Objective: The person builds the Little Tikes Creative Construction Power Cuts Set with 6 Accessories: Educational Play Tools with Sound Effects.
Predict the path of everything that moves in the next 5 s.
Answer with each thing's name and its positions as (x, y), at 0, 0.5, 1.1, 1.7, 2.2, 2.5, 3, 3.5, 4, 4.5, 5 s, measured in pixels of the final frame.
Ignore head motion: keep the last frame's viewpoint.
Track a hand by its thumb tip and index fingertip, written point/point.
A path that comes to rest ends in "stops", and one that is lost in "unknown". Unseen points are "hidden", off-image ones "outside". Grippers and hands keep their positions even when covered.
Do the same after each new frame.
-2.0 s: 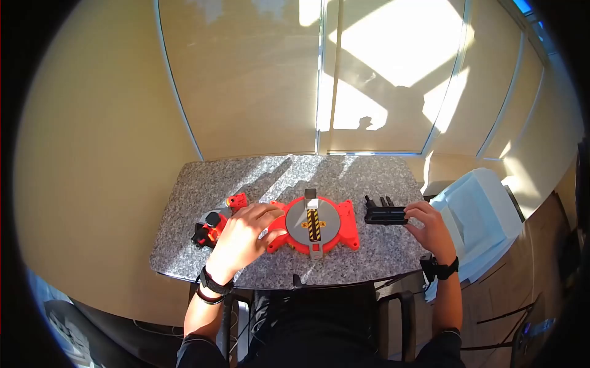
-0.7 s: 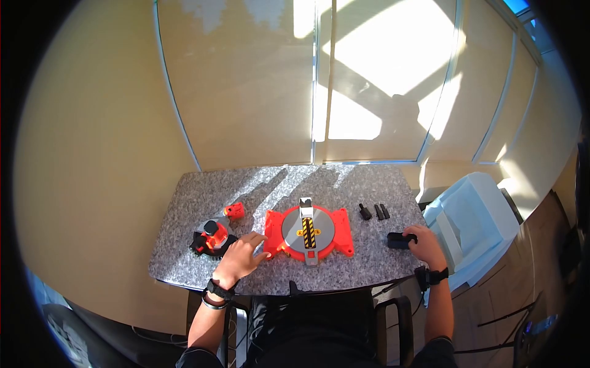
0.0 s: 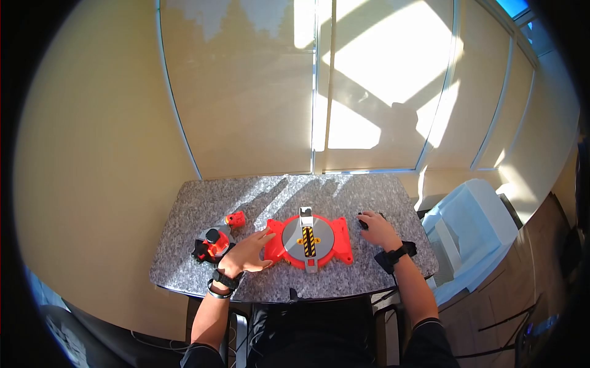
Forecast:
black screw-in knob handle: (362, 224) (362, 229) (360, 227) (348, 245) (342, 257) (341, 257) stops
left hand: (270, 262)/(274, 231) (266, 260)/(278, 232) (268, 257)/(275, 236) (277, 266)/(273, 245) (287, 268)/(277, 252) (287, 265)/(269, 231) (295, 267)/(274, 232) (295, 267)/(298, 245) stops
right hand: (363, 230)/(358, 214) (364, 232)/(359, 224) (356, 232)/(356, 221) (346, 251)/(347, 238) (345, 261)/(341, 249) (342, 263)/(340, 252) (338, 265)/(340, 250) (340, 264)/(340, 252) (340, 261)/(340, 250) (334, 265)/(332, 244) (336, 264)/(332, 245)

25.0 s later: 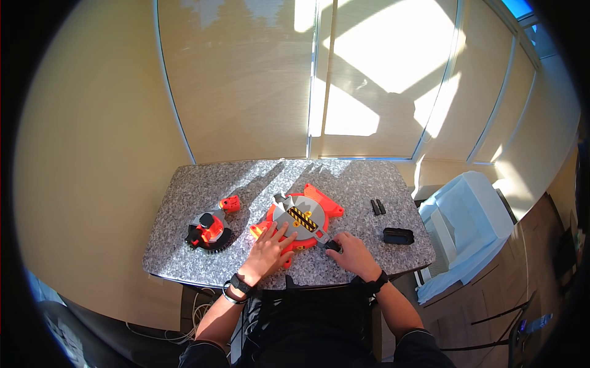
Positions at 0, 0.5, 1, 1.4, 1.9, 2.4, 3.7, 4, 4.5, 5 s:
black screw-in knob handle: (333, 246) (333, 245) (334, 245) (331, 247) (310, 267) stops
left hand: (290, 252)/(295, 232) (290, 252)/(296, 232) (290, 251)/(296, 232) (292, 252)/(293, 229) (288, 254)/(272, 243) (286, 253)/(273, 247) (270, 240)/(266, 233) (270, 241)/(267, 232) (273, 241)/(269, 230) (274, 242)/(270, 235)

